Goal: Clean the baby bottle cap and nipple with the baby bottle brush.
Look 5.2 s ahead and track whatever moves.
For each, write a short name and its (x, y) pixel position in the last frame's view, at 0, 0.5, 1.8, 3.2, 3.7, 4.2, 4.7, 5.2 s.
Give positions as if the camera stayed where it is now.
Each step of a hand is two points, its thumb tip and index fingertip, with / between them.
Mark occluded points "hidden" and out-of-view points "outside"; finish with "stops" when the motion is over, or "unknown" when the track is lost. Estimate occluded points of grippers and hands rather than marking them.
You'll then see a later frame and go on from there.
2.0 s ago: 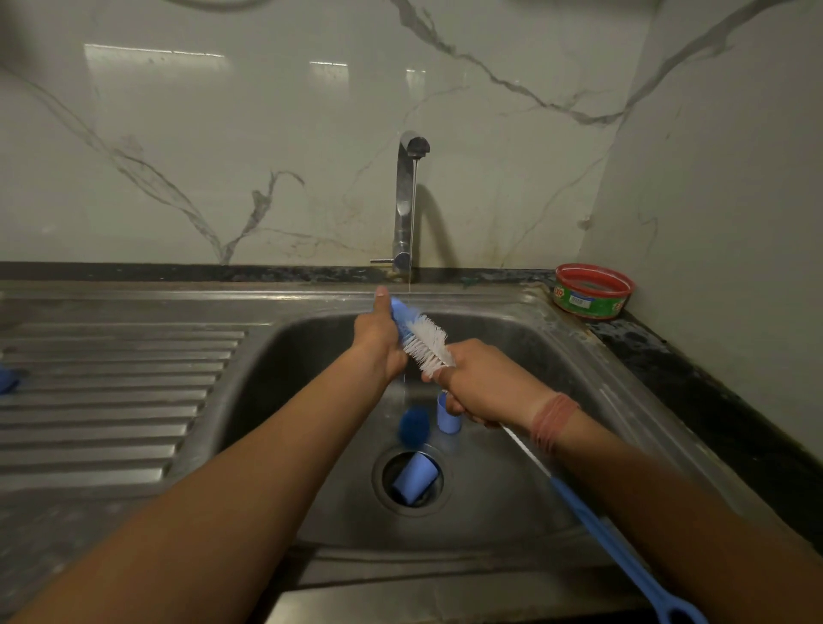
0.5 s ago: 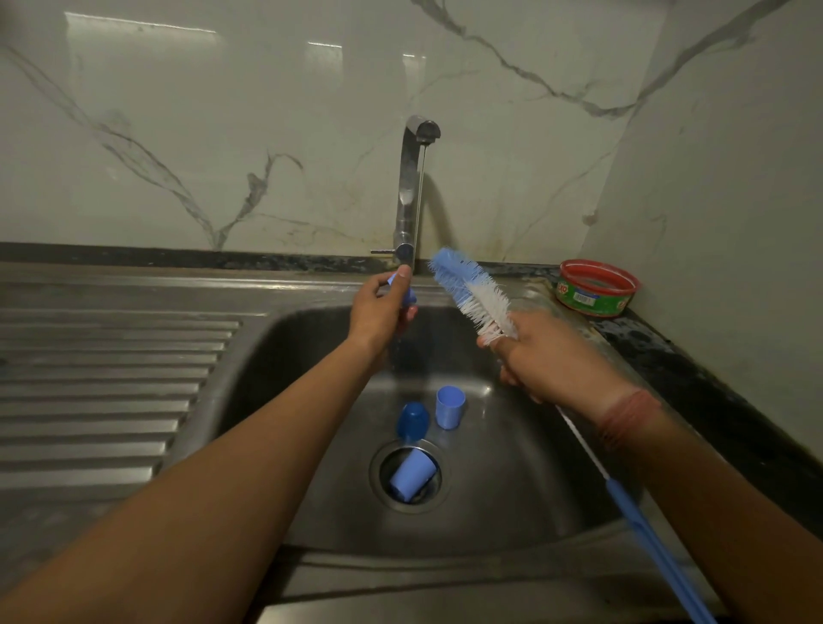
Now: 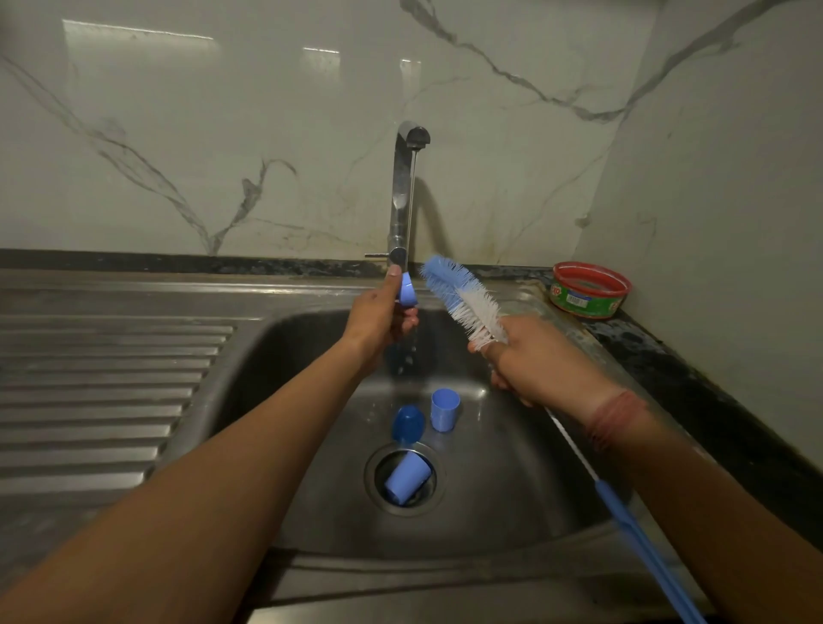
blue and white bottle brush: (481, 319) (479, 324) (456, 334) (453, 346) (453, 336) (443, 339) (434, 340) (449, 327)
periwinkle bottle screw ring: (406, 289) (398, 283) (399, 284) (387, 295) (416, 303) (423, 298) (401, 300) (433, 296)
left hand: (399, 272)/(413, 294) (393, 273)/(406, 282) (391, 268)/(411, 281) (387, 277)/(407, 290) (411, 281)/(436, 296) (420, 284)/(437, 304) (389, 276)/(412, 298) (429, 284)/(448, 300)
right hand: (483, 342)/(477, 350) (482, 349)/(475, 354) (462, 363)/(448, 367) (458, 371)/(439, 377) (456, 368)/(457, 376) (451, 378)/(444, 377) (454, 390)/(452, 394) (453, 357)/(438, 361)

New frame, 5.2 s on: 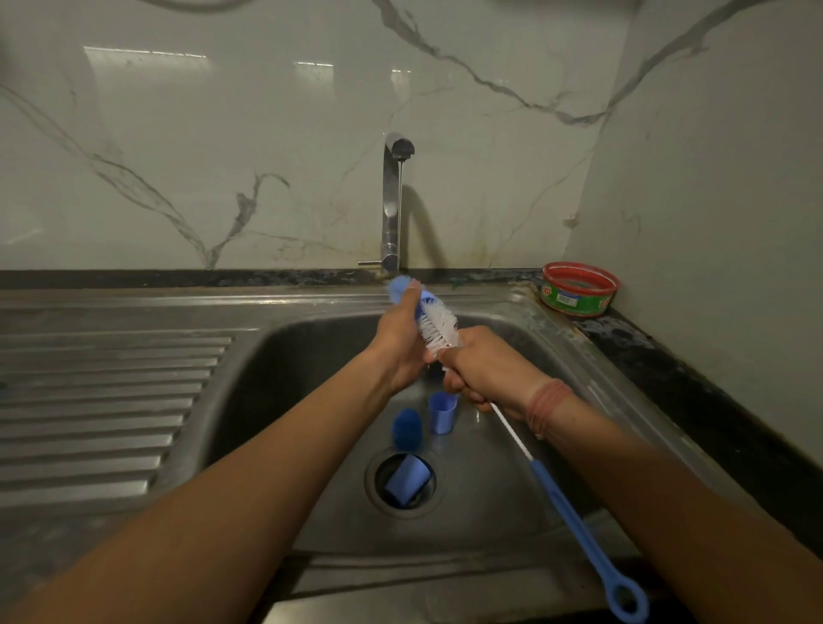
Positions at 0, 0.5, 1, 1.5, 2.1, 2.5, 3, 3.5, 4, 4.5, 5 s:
blue and white bottle brush: (440, 329) (413, 344) (406, 347) (450, 325) (454, 318) (425, 331) (426, 343) (443, 336) (443, 339) (433, 335) (429, 344)
periwinkle bottle screw ring: (424, 300) (388, 304) (333, 306) (414, 304) (423, 297) (370, 288) (395, 281) (415, 290) (412, 294) (361, 296) (381, 302)
left hand: (420, 288)/(440, 304) (375, 282)/(399, 301) (328, 281)/(346, 301) (421, 290)/(434, 297) (434, 290)/(431, 301) (392, 286)/(388, 278) (405, 291)/(393, 279) (429, 300)/(420, 284) (427, 304)/(422, 277) (367, 294)/(373, 274) (381, 285)/(401, 285)
right hand: (445, 358)/(431, 363) (422, 386)/(419, 386) (416, 388)/(411, 391) (458, 363)/(451, 371) (458, 358)/(452, 366) (437, 368)/(433, 376) (442, 382)/(437, 384) (460, 370)/(453, 375) (462, 371)/(454, 374) (449, 367)/(448, 377) (453, 378)/(448, 384)

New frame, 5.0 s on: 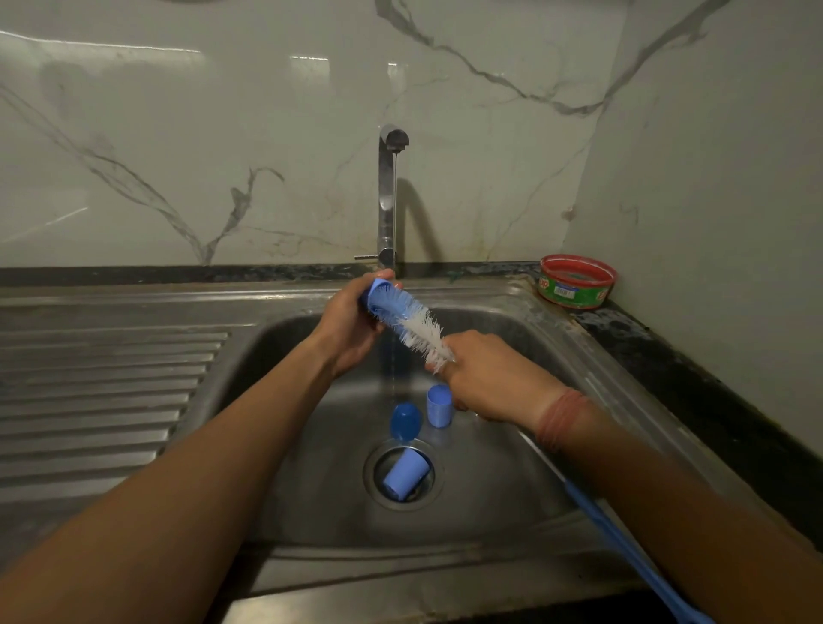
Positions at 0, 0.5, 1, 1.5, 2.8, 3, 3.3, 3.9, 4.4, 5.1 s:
blue and white bottle brush: (426, 337) (430, 326) (416, 331) (404, 335) (402, 339) (417, 332) (424, 325) (399, 336) (417, 323) (445, 305)
periwinkle bottle screw ring: (377, 296) (412, 299) (397, 299) (377, 299) (352, 299) (386, 291) (414, 295) (366, 294) (370, 287) (424, 301)
left hand: (376, 279)/(397, 278) (413, 283)/(431, 291) (389, 278)/(408, 297) (373, 276)/(396, 294) (340, 274)/(367, 297) (377, 273)/(407, 287) (401, 272)/(421, 292) (358, 269)/(373, 289) (360, 256)/(381, 282) (417, 276)/(426, 286)
right hand: (449, 371)/(445, 377) (446, 359)/(442, 366) (437, 373)/(429, 377) (431, 377)/(426, 384) (424, 385)/(418, 386) (439, 376)/(441, 381) (434, 373)/(433, 373) (422, 374)/(417, 377) (433, 363)/(421, 365) (455, 348)/(446, 346)

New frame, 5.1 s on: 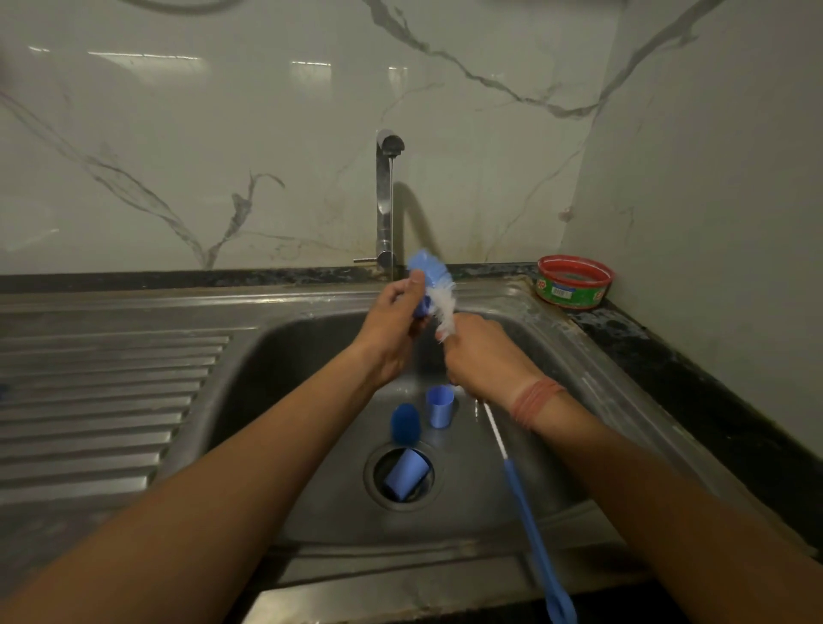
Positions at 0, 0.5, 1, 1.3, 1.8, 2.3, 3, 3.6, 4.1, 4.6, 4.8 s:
blue and white bottle brush: (442, 306) (455, 310) (453, 314) (454, 314) (455, 314) (454, 316) (458, 317) (458, 337) (391, 380) (321, 403) (313, 406)
periwinkle bottle screw ring: (422, 302) (394, 302) (383, 297) (381, 295) (386, 302) (387, 293) (391, 312) (348, 413) (286, 342) (16, 332) (4, 343)
left hand: (415, 278)/(424, 288) (385, 295)/(390, 292) (399, 302)/(380, 286) (392, 289)/(385, 281) (391, 288)/(389, 287) (375, 280)/(394, 292) (391, 299)/(398, 304) (375, 400)/(376, 391) (306, 349)/(309, 322) (45, 350)/(49, 318) (41, 360)/(39, 332)
right hand: (453, 349)/(444, 347) (464, 341)/(455, 348) (464, 350)/(459, 356) (465, 346)/(459, 356) (463, 347)/(459, 355) (462, 349)/(459, 358) (467, 348)/(461, 354) (471, 367)/(466, 378) (398, 405)/(401, 427) (311, 432)/(302, 433) (306, 435)/(292, 436)

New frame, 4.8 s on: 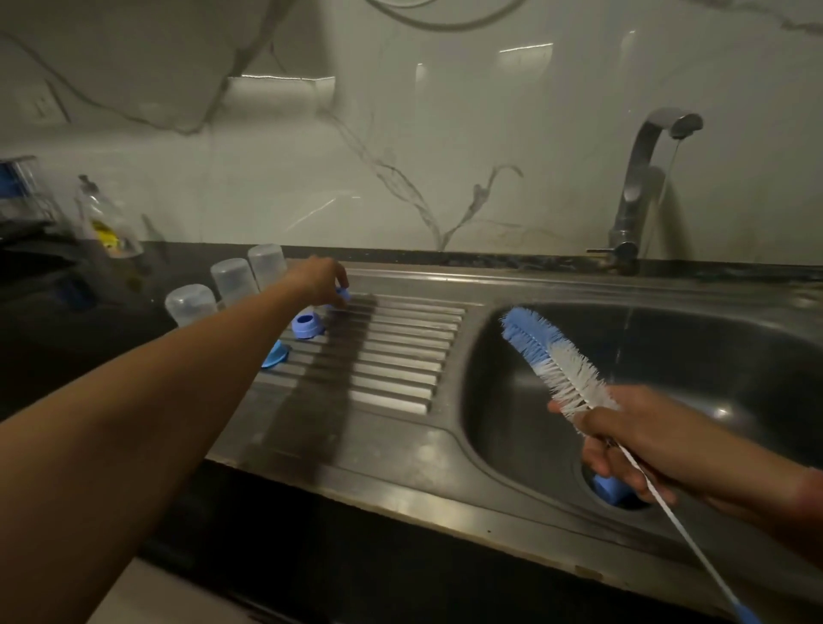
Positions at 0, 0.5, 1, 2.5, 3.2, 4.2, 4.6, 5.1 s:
blue and white bottle brush: (576, 382) (585, 366) (715, 342) (749, 327) (672, 350) (659, 335) (683, 323) (693, 310)
periwinkle cup-shaped bottle cap: (612, 486) (612, 486) (612, 486) (617, 311) (580, 297) (597, 293) (594, 275) (601, 270)
left hand: (345, 308)/(343, 287) (396, 284)/(385, 275) (622, 442)/(604, 421) (621, 299)/(620, 309) (580, 272)/(584, 290) (607, 270)/(610, 288) (597, 260)/(610, 271) (589, 254)/(608, 260)
right hand: (569, 406)/(550, 405) (575, 387)/(564, 393) (708, 360)/(697, 378) (746, 346)/(733, 359) (673, 372)/(675, 393) (677, 355)/(680, 377) (687, 337)/(656, 348) (700, 327)/(662, 331)

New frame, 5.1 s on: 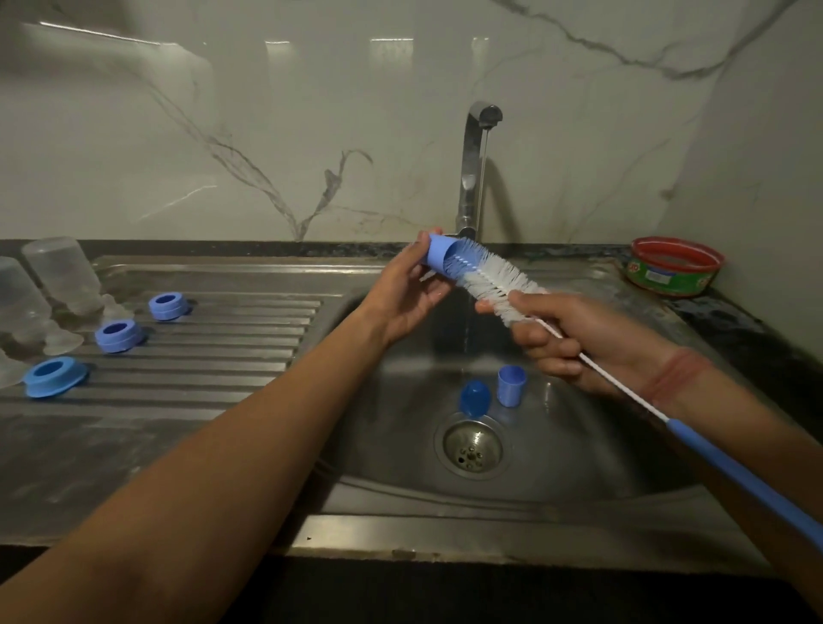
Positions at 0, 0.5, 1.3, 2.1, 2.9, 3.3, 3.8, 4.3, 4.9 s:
blue and white bottle brush: (503, 286) (494, 283) (487, 293) (499, 294) (511, 298) (537, 290) (518, 260) (528, 248) (526, 250)
periwinkle cup-shaped bottle cap: (441, 253) (404, 263) (414, 279) (426, 283) (430, 270) (400, 258) (485, 270) (509, 280) (508, 280)
left hand: (426, 238)/(446, 243) (399, 242)/(407, 253) (412, 255)/(418, 272) (433, 252)/(440, 278) (434, 254)/(438, 255) (401, 258)/(391, 251) (477, 257)/(487, 250) (498, 271)/(505, 253) (500, 271)/(504, 258)
right hand: (508, 300)/(482, 307) (543, 307)/(544, 297) (523, 306)/(525, 279) (527, 298)/(529, 297) (533, 301)/(525, 305) (563, 291)/(560, 290) (529, 286)/(523, 232) (544, 279)/(538, 237) (540, 281)/(534, 238)

